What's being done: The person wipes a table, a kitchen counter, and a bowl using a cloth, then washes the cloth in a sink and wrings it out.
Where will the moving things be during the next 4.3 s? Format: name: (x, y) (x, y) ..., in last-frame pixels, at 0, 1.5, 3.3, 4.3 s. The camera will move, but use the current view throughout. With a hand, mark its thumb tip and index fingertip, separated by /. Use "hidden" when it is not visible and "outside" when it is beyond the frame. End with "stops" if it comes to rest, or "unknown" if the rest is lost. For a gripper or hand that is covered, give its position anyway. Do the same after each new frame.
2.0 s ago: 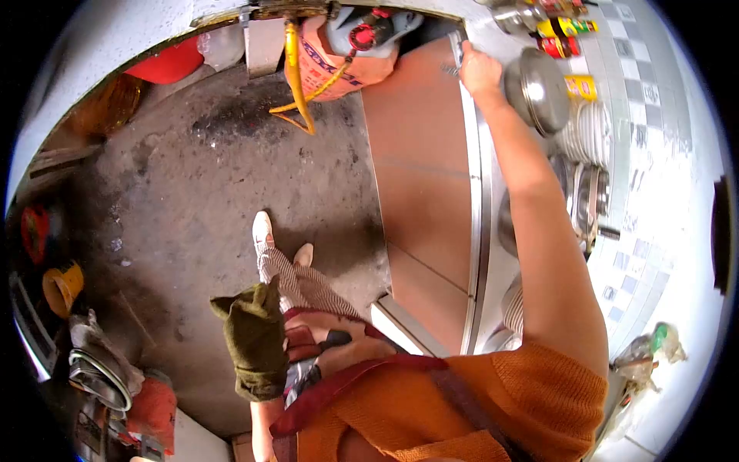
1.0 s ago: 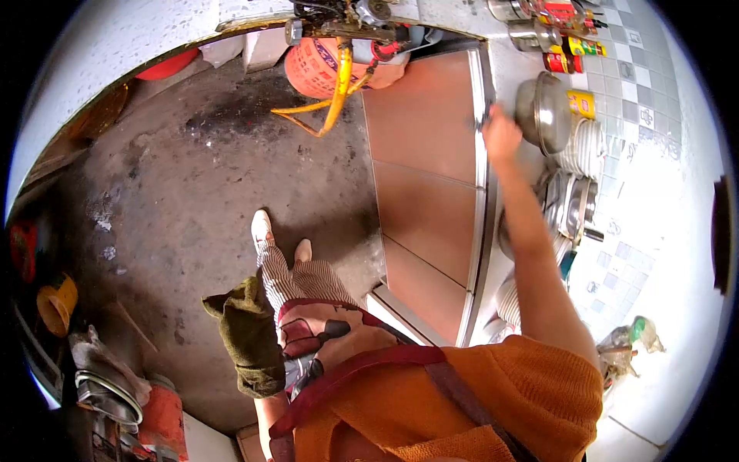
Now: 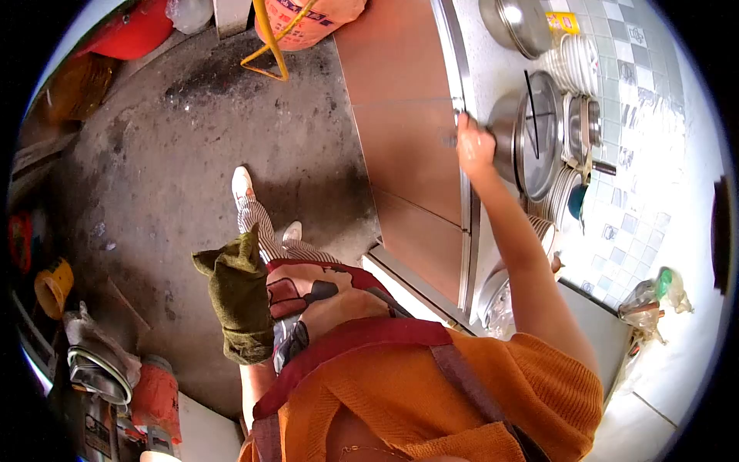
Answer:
olive green cloth: (239, 296) (281, 378) (467, 264) (448, 201)
steel wool scourer: (460, 129) (463, 179) (429, 348) (418, 348)
left hand: (258, 250)/(255, 241) (289, 345)/(282, 339) (485, 255)/(480, 241) (448, 192)/(450, 184)
right hand: (465, 130)/(465, 127) (471, 175)/(471, 172) (428, 350)/(435, 344) (420, 348)/(424, 342)

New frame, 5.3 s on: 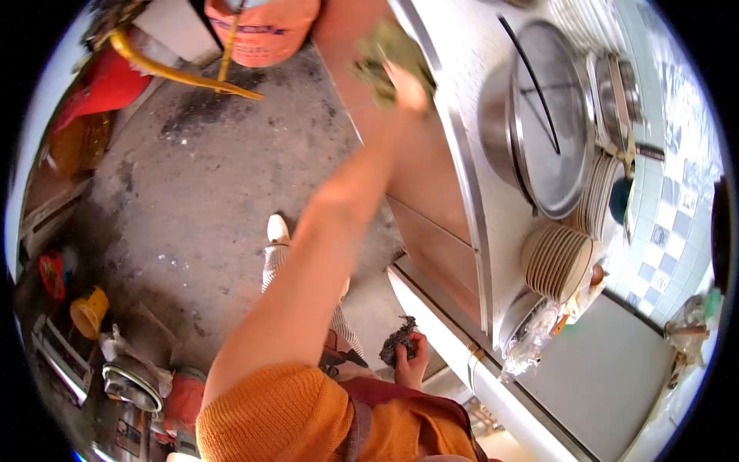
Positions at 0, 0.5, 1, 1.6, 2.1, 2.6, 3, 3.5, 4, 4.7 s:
olive green cloth: (390, 62) (315, 275) (135, 380) (96, 420) (81, 394) (58, 381) (65, 401) (153, 457) outside outside
steel wool scourer: (400, 342) (378, 311) (47, 260) hidden hidden hidden hidden hidden hidden hidden
left hand: (408, 69)/(398, 53) (328, 262)/(337, 246) (131, 352)/(131, 354) (80, 399)/(82, 406) (70, 381)/(71, 380) (54, 369)/(55, 367) (59, 393)/(60, 390) outside/(153, 459) outside outside
right hand: (399, 343)/(406, 336) (385, 295)/(395, 274) (128, 180)/(125, 158) unknown

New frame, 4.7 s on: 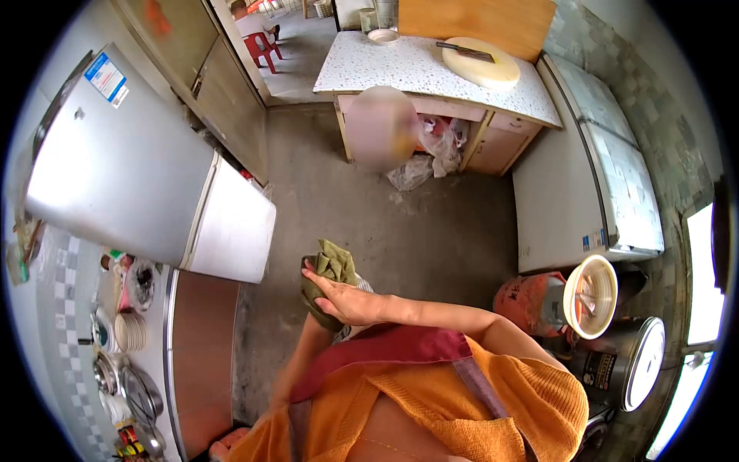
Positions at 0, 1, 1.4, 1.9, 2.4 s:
olive green cloth: (329, 277) (313, 68) (315, 49) (279, 38) (277, 32)
left hand: (324, 256)/(335, 247) (292, 62)/(301, 59) (282, 52)/(288, 53) (256, 40)/(263, 41) (262, 29)/(268, 31)
right hand: (321, 302)/(309, 270) (328, 67)/(314, 78) (350, 38)/(331, 39) (299, 31)/(288, 31) (301, 28)/(294, 28)

